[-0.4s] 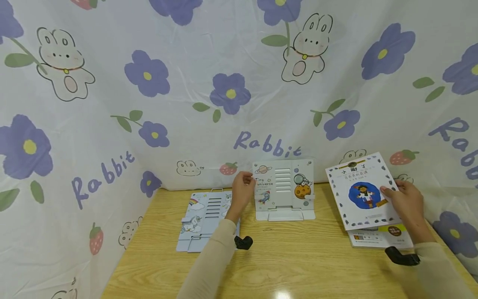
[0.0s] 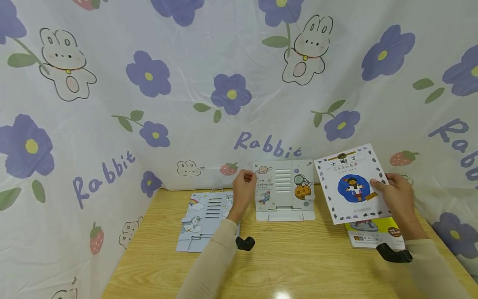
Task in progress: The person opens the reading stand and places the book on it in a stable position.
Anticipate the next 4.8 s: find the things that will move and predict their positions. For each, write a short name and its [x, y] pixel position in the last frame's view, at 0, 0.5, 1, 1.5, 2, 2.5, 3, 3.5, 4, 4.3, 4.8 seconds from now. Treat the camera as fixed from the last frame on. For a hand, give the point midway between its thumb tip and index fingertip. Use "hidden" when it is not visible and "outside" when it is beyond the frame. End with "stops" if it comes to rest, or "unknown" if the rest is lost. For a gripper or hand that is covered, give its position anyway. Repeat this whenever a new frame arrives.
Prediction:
white book with blue circle picture: [353, 184] [345, 177] [327, 170] [307, 168] [300, 166] [293, 167] [289, 172] [288, 173] [286, 174] [286, 175] [285, 178]
left hand: [248, 174] [264, 173] [282, 172] [276, 168] [269, 166] [264, 166] [261, 169] [260, 171] [259, 173] stops
right hand: [369, 176] [360, 168] [341, 162] [321, 161] [314, 160] [308, 165] [304, 170] [303, 171] [301, 172] [300, 173] [299, 176]

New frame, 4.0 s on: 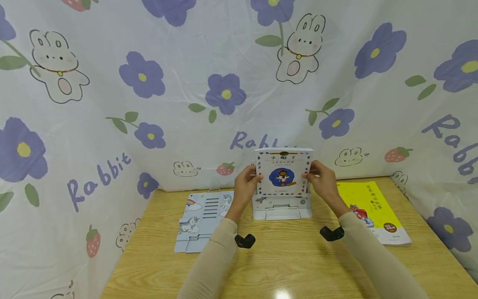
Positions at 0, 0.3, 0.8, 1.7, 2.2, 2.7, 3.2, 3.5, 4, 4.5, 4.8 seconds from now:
white book with blue circle picture: [282, 173] [282, 173] [281, 176] [280, 181] [279, 185] stops
left hand: [255, 172] [255, 172] [254, 174] [251, 177] [250, 179] [250, 179] [250, 180] [250, 181] [243, 178] stops
right hand: [297, 171] [296, 171] [295, 174] [295, 177] [294, 180] [295, 181] [296, 181] [296, 181] [301, 183] [297, 202] [294, 208]

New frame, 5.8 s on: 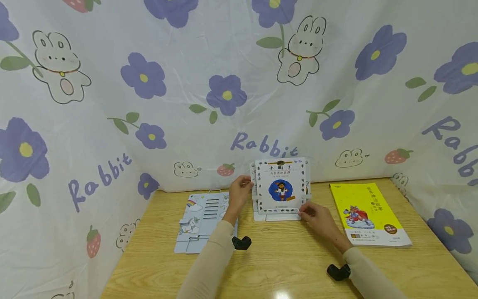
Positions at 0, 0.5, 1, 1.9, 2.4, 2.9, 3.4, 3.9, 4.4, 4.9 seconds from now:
left hand: [246, 179] [246, 179] [246, 179] [246, 180] [246, 179] [247, 178] [245, 180] [238, 182] [224, 189] [207, 195]
right hand: [292, 211] [292, 210] [292, 209] [292, 208] [292, 208] [292, 207] [292, 207] [283, 206] [264, 210] [247, 212]

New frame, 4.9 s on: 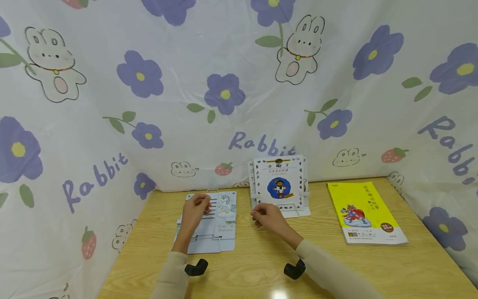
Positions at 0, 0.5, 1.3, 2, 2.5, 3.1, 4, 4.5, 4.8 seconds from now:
left hand: [204, 195] [183, 199] [177, 208] [181, 209] [182, 209] stops
right hand: [246, 212] [232, 217] [216, 236] [216, 241] [217, 239] [218, 238] [220, 241] [215, 250] [215, 253]

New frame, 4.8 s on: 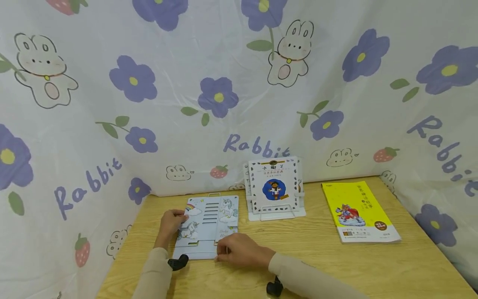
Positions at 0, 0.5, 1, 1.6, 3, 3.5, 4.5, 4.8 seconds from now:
light blue unicorn reading stand: [207, 227] [208, 226] [208, 226] [207, 226] [202, 220] [198, 222] [202, 222] [202, 218]
left hand: [181, 213] [180, 213] [181, 213] [180, 213] [172, 200] [173, 195] [181, 186] [180, 183]
right hand: [211, 257] [212, 252] [219, 228] [230, 211] [219, 214] [209, 228] [197, 232] [195, 229]

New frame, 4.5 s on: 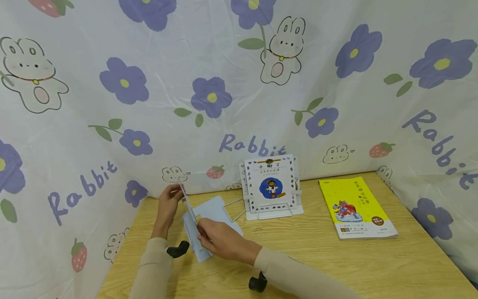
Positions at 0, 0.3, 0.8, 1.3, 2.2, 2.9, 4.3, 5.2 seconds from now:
light blue unicorn reading stand: [199, 223] [199, 219] [199, 217] [198, 218] [197, 217] [195, 218] [185, 220] [189, 221]
left hand: [177, 187] [177, 184] [175, 190] [178, 205] [184, 211] [176, 213] [157, 220] [163, 218]
right hand: [194, 233] [192, 230] [192, 229] [190, 229] [201, 221] [230, 211] [224, 210] [220, 211]

